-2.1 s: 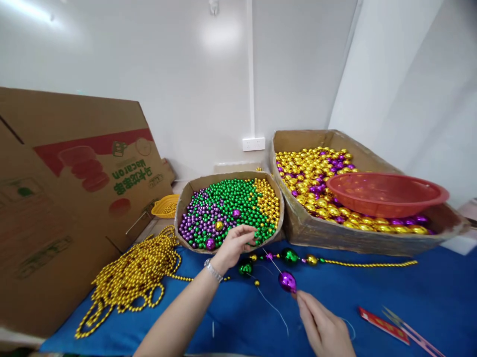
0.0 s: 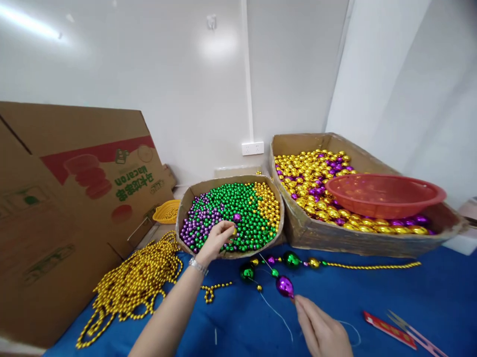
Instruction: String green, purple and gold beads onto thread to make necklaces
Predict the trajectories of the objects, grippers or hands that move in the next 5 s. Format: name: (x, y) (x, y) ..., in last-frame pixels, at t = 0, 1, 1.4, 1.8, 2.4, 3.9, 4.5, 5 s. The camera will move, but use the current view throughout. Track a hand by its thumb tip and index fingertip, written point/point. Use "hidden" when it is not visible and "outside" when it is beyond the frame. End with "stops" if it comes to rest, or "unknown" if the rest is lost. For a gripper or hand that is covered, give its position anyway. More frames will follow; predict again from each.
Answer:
long beading needle with thread: (267, 263) (267, 273) (268, 274) (268, 276) (269, 281) (266, 254) (255, 260) (255, 260)
large purple bead: (285, 287) (281, 290) (285, 293) (284, 294) (284, 298) (292, 295) (287, 296) (288, 296)
small green bead: (275, 273) (271, 277) (274, 281) (273, 283) (274, 287) (284, 282) (276, 283) (278, 283)
large gold bead: (233, 233) (258, 263) (258, 265) (257, 267) (258, 272) (273, 268) (264, 269) (264, 270)
left hand: (235, 228)/(236, 227) (262, 267)/(260, 251) (264, 271)/(258, 257) (264, 273)/(257, 258) (267, 284)/(258, 262) (229, 229)/(233, 229) (244, 247)/(246, 244) (245, 248)/(248, 245)

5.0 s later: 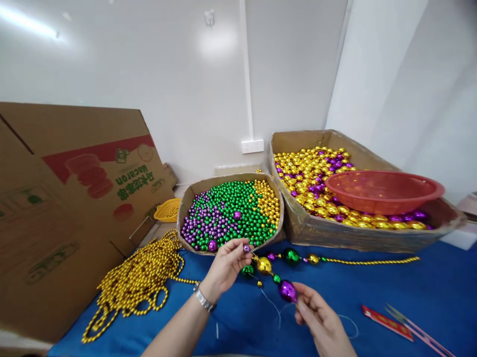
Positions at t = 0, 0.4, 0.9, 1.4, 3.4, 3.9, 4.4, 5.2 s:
long beading needle with thread: (255, 256) (256, 257) (257, 261) (273, 277) (441, 257) (368, 260) (321, 262) (269, 300)
large purple bead: (288, 291) (288, 291) (289, 291) (240, 280) stops
small green bead: (277, 279) (277, 279) (277, 280) hidden (245, 288) stops
large gold bead: (264, 266) (264, 266) (265, 269) (282, 294) (254, 292) stops
small purple bead: (247, 248) (249, 250) (253, 260) (277, 285) (264, 295) stops
jumbo green bead: hidden hidden hidden hidden hidden hidden outside (235, 269)
left hand: (245, 245)/(248, 242) (248, 246)/(252, 243) (252, 253)/(253, 247) (273, 269)/(274, 273) (109, 344)/(108, 349) unknown
right hand: (300, 296)/(293, 285) (301, 296)/(294, 285) (301, 298)/(295, 288) (301, 300)/(295, 291) (413, 265)/(403, 255) unknown

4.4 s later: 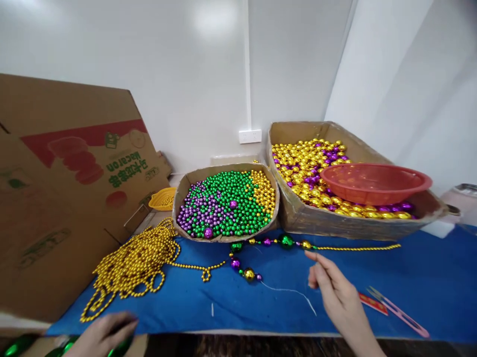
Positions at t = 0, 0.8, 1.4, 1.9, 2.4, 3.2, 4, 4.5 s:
long beading needle with thread: (315, 248) (263, 282) (264, 283) (272, 291) (269, 286) (270, 285) (257, 262) (275, 254)
jumbo green bead: (119, 342) (230, 254) (241, 255) (257, 278) (224, 255) (240, 273) (272, 279) (291, 272)
left hand: (151, 311)/(152, 304) (222, 242)/(232, 239) (235, 249)/(238, 242) (259, 284)/(255, 259) (227, 259)/(225, 242) (247, 291)/(243, 256) (252, 260)/(251, 240) (269, 219)/(273, 216)
right hand: (316, 267)/(305, 254) (289, 304)/(278, 295) (287, 309)/(276, 298) (284, 306)/(275, 298) (292, 304)/(282, 297) (299, 297)/(286, 288) (292, 300)/(282, 291) (309, 294)/(300, 284)

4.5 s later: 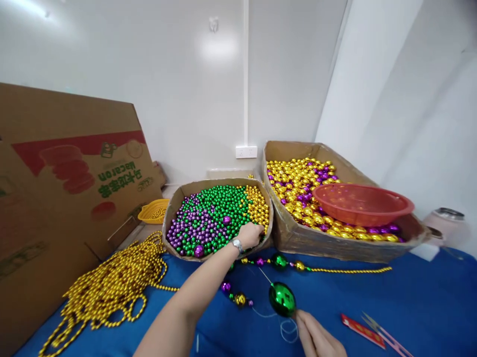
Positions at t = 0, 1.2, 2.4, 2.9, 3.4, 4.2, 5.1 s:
long beading needle with thread: (266, 277) (264, 286) (282, 244) (264, 286) (264, 297) (266, 301) (260, 276)
jumbo green bead: (282, 298) (273, 298) (288, 307) stops
small gold bead: hidden (261, 282) (295, 336) stops
large purple bead: (227, 220) (227, 220) hidden (240, 261) (237, 261) (247, 275) (275, 298)
left hand: (261, 237)/(265, 235) (263, 280)/(261, 275) (239, 223)/(239, 216) (236, 252)/(242, 247) (231, 250)/(242, 251) (240, 266)/(248, 263) (231, 240)/(234, 238)
right hand: (302, 324)/(292, 312) (290, 320)/(281, 309) (298, 276)/(288, 268) (290, 319)/(280, 309) (286, 325)/(276, 313) (283, 323)/(272, 313) (291, 319)/(283, 306)

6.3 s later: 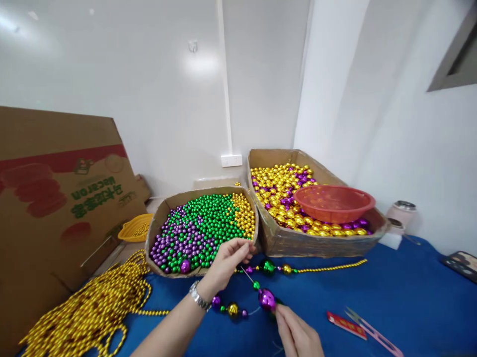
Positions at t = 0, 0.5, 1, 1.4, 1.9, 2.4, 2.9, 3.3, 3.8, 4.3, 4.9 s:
long beading needle with thread: (248, 276) (253, 270) (258, 265) (269, 261) (275, 267) (251, 283) (250, 287) (251, 290) (252, 287) (252, 291) (249, 275)
large purple bead: (267, 299) (271, 295) (275, 290) (282, 281) (290, 291) (270, 306) (269, 308) (269, 310) (267, 308) (264, 309) (273, 312)
small green bead: (256, 286) (261, 281) (265, 276) (275, 269) (282, 277) (258, 292) (257, 294) (257, 297) (256, 293) (254, 295) (265, 299)
large gold bead: hidden hidden (263, 236) (269, 285) (264, 283) (238, 264) (236, 268) (237, 270) (244, 277) (245, 280) (257, 287)
left hand: (251, 246)/(257, 244) (278, 215)/(282, 210) (250, 229)/(253, 227) (261, 263)/(263, 259) (265, 275)/(268, 271) (232, 256)/(238, 256) (229, 259)/(235, 260) (230, 262)/(235, 263) (238, 271)/(240, 266) (240, 276)/(240, 270) (220, 254)/(223, 248)

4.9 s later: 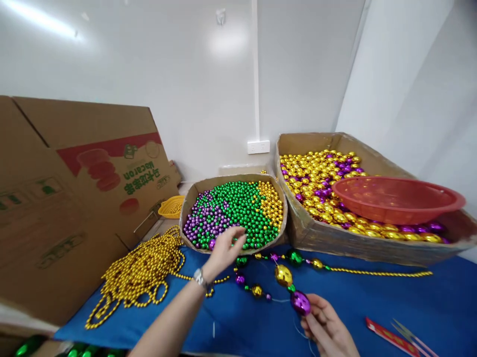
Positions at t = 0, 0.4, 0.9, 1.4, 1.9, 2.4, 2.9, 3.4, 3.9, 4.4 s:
long beading needle with thread: (275, 263) (266, 260) (267, 262) (268, 259) (272, 254) (284, 233) (330, 285) (351, 276) (435, 240) outside
jumbo green bead: (308, 305) (308, 305) (308, 305) (308, 305) (308, 305) (308, 305) (308, 305) (308, 305) (281, 306) (222, 273)
large purple bead: (300, 302) (296, 301) (298, 301) (302, 297) (308, 295) (320, 263) (343, 318) (338, 327) (278, 298) (246, 283)
small green bead: (291, 289) (284, 287) (286, 286) (289, 283) (296, 280) (304, 250) hidden hidden hidden hidden
large gold bead: (283, 276) (275, 275) (276, 273) (279, 271) (285, 268) (293, 239) (337, 300) (349, 340) stops
small purple bead: hidden hidden (256, 248) (262, 252) (266, 247) (281, 229) (310, 269) (334, 301) (353, 328) (353, 328)
left hand: (245, 238)/(248, 233) (234, 229)/(235, 228) (255, 245)/(257, 243) (261, 247)/(266, 246) (265, 244)/(269, 242) (276, 227)/(279, 223) (339, 284)/(342, 286) (348, 249)/(352, 248) (327, 338)/(332, 312) (241, 285)/(254, 277)
right hand: (307, 307)/(304, 297) (305, 307)/(301, 297) (309, 309)/(308, 298) (312, 304)/(310, 295) (321, 304)/(318, 295) (332, 269)/(328, 260) (346, 314)/(343, 307) (354, 298)/(340, 292) (415, 283)/(399, 265) (447, 297)/(435, 288)

